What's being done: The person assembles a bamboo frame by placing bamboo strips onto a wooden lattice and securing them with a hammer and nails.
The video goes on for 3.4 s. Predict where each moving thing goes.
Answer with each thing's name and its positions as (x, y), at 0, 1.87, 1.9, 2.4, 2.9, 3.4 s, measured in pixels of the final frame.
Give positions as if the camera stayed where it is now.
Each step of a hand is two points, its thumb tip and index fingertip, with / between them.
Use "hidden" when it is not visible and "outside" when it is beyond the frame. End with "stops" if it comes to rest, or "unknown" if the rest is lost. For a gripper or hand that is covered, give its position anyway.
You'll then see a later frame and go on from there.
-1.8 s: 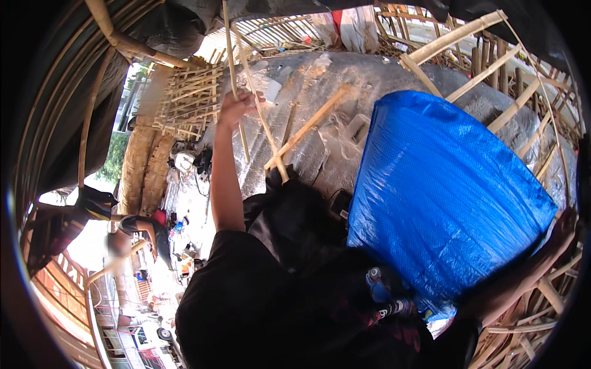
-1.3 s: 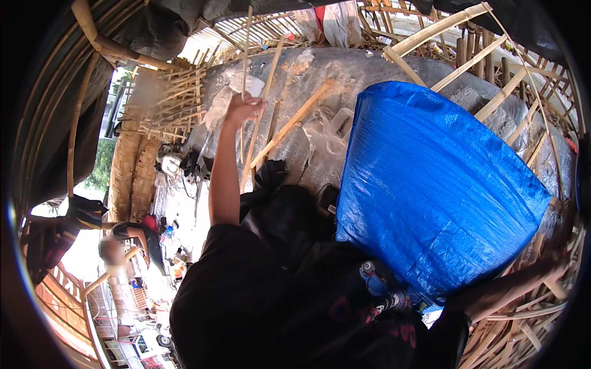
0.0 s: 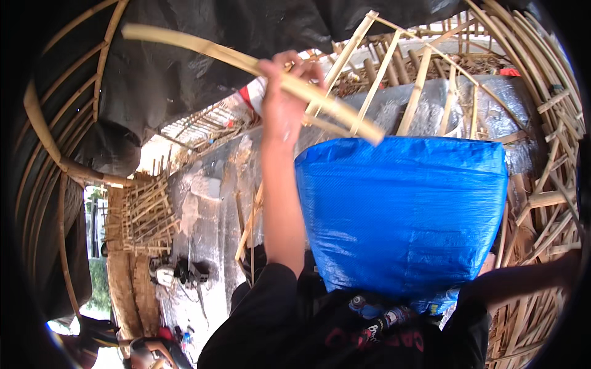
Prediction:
bamboo lattice frame: (417, 88) (412, 86) (415, 81) (391, 38) (392, 29) (393, 31)
pale flat bamboo strip: (263, 69) (394, 95) (396, 93) (379, 70) (361, 66) (374, 62)
bamboo slat: hidden (514, 182) (516, 184) (535, 172) (514, 162) (517, 157)
left hand: (264, 64)/(301, 67) (337, 66)/(329, 64) (338, 63)/(330, 61) (284, 62)/(281, 63) (278, 64)/(274, 65) (289, 65)/(287, 68)
right hand: (567, 143)/(572, 138) (470, 129)/(474, 130) (475, 125)/(477, 126) (517, 91)/(519, 83) (462, 88)/(471, 82) (476, 78)/(485, 77)

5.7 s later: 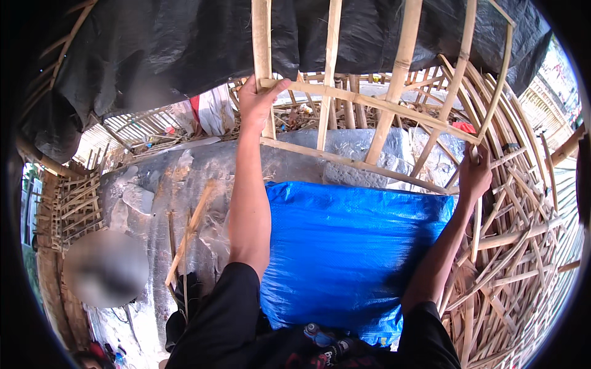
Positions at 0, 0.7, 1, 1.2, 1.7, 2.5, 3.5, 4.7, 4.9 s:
bamboo lattice frame: (400, 74) (397, 70) (399, 69) (390, 65) (393, 69) (446, 96) (372, 83) (382, 66) (367, 43)
pale flat bamboo strip: (379, 103) (374, 103) (381, 106) (384, 109) (381, 106) (408, 135) (345, 76) (367, 93) (362, 68)
bamboo slat: (477, 212) (475, 208) (480, 209) (480, 208) (479, 206) (439, 87) hidden (435, 304) (443, 301)
left hand: (288, 81)/(276, 80) (287, 83)/(277, 77) (287, 85)/(278, 79) (271, 85)/(270, 85) (271, 80)/(270, 79) (324, 99)/(321, 92) (259, 78)/(261, 75) (281, 76)/(272, 70) (267, 74)/(257, 66)
right hand: (468, 143)/(479, 143) (464, 144)/(473, 143) (469, 147)/(484, 143) (464, 146)/(478, 138) (463, 154)/(476, 142) (336, 88)/(331, 79) (544, 278)/(552, 265) (428, 346)/(429, 349) (441, 333)/(447, 336)

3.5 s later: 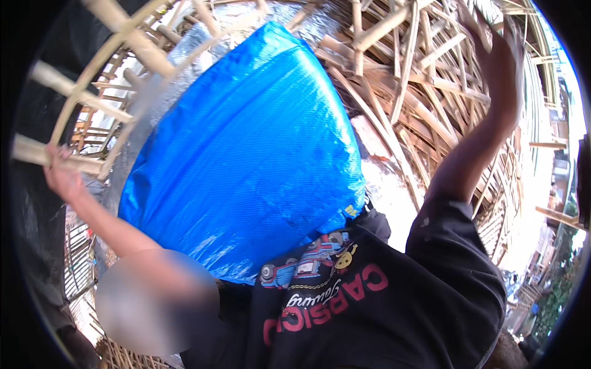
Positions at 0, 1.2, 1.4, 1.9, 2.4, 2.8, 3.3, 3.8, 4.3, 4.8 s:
bamboo lattice frame: (125, 32) (112, 17) (89, 20) (61, 62) (77, 41) (76, 36) hidden hidden hidden hidden
pale flat bamboo strip: (100, 57) (121, 46) (102, 38) (60, 46) (100, 60) (102, 41) hidden hidden hidden hidden
bamboo slat: hidden (371, 127) (373, 119) (387, 113) (387, 113) (387, 113) (387, 113) (387, 113) (387, 113) (381, 112)
narrow brownish bamboo strip: (404, 65) (404, 65) (404, 65) (404, 65) (396, 41) (444, 62) (440, 90) stops
left hand: (55, 148)/(55, 144) (51, 137)/(48, 139) (47, 147)/(42, 150) (44, 178)/(43, 177) (46, 158)/(46, 162) (43, 163)/(41, 162) (42, 202)/(49, 195) (43, 211)/(51, 204) (36, 201)/(44, 195) (31, 194)/(41, 187)
right hand: (475, 24)/(472, 6) (407, 167)/(412, 167) (406, 147)/(416, 145) (361, 74)/(390, 67) (400, 85)/(392, 83) (434, 85)/(420, 77) (410, 70)/(427, 75) (419, 50)/(432, 57) (400, 90)/(410, 95) (377, 131)/(385, 127)

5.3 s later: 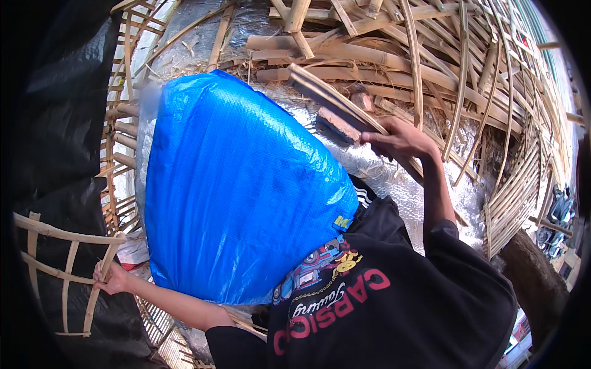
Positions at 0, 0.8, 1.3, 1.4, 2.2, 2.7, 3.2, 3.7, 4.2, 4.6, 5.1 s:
bamboo lattice frame: (37, 258) (48, 262) (27, 141) (27, 146) (39, 107) (77, 77) (65, 80) (53, 82) (75, 74) (69, 76) (47, 83)
pale flat bamboo strip: (54, 271) (33, 239) (69, 124) (81, 141) (114, 149) (140, 120) (123, 134) (99, 118) (104, 106) (112, 100) (106, 118)
bamboo slat: (349, 106) (331, 72) (284, 201) stops
short wide bamboo strip: (356, 125) (357, 86) outside (72, 100) hidden outside outside hidden hidden hidden (46, 133)
left hand: (92, 287)/(98, 281) (103, 285)/(100, 277) (82, 248)/(83, 240) (85, 246)/(87, 239) (86, 216)/(91, 208) (89, 214)/(93, 208) stops
right hand: (365, 137)/(373, 148) (363, 106)/(361, 109) (280, 21)/outside (157, 77)/(146, 49) (109, 5)/(135, 9) outside outside outside outside unknown

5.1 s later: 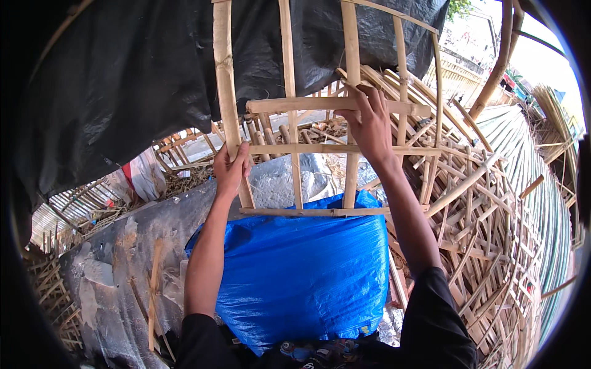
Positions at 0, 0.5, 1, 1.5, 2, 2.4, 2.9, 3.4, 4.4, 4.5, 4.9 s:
bamboo lattice frame: (353, 83) (355, 87) (354, 91) (349, 93) (343, 97) (342, 108) (341, 109) (343, 114) (352, 125) (353, 139) (322, 146)
pale flat bamboo strip: (337, 149) (342, 149) (339, 148) (335, 147) (332, 147) (331, 148) (333, 148) (336, 149) (349, 155) (350, 160) (326, 153)
short wide bamboo strip: (342, 104) (343, 104) (338, 104) (339, 104) (336, 108) (334, 122) (332, 127) (325, 101) (342, 144) (344, 150) (319, 144)
left hand: (245, 143)/(246, 149) (247, 142)/(248, 148) (247, 142)/(247, 149) (246, 141)/(246, 149) (249, 141)/(249, 149) (250, 141)/(249, 152) (250, 142)/(250, 150) (251, 141)/(250, 149) (260, 142)/(258, 151) (263, 143)/(261, 152) (240, 139)/(240, 147)
right hand: (342, 111)/(348, 88) (345, 114)/(353, 102) (351, 115)/(351, 103) (341, 130)/(351, 105) (342, 136)/(352, 115) (341, 150)/(348, 129) (344, 138)/(339, 117) (347, 111)/(338, 101) (379, 176)/(383, 165) (386, 186)/(390, 176) (403, 208)/(411, 198)

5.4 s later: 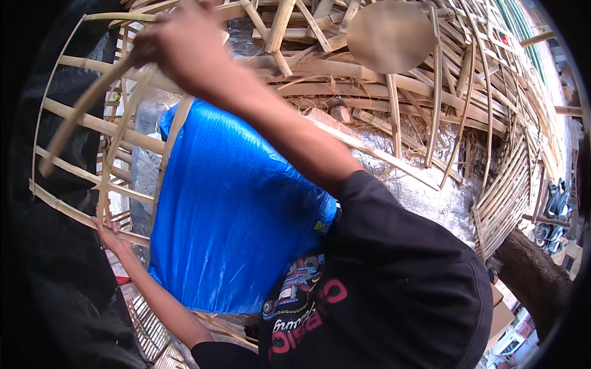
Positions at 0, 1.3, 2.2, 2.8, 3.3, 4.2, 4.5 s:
bamboo lattice frame: (102, 126) (106, 123) (114, 107) (93, 109) (83, 109) (138, 114) (119, 122)
pale flat bamboo strip: (120, 129) (124, 140) (130, 132) (134, 128) (128, 134) (139, 118) (142, 117)
long wide bamboo strip: hidden outside (180, 56) (119, 112) (113, 92) (370, 20) (389, 83)
left hand: (92, 217)/(103, 223) (97, 206)/(109, 204) (97, 205)/(107, 206) (103, 196)/(112, 195) (100, 200)/(109, 199) (92, 210)/(99, 205) (94, 211)/(104, 211)
right hand: (161, 49)/(158, 45) outside (80, 104)/(126, 95) (125, 107)/(104, 104) (109, 74)/(98, 79) (431, 63)/(433, 50) (370, 158)/(382, 142)

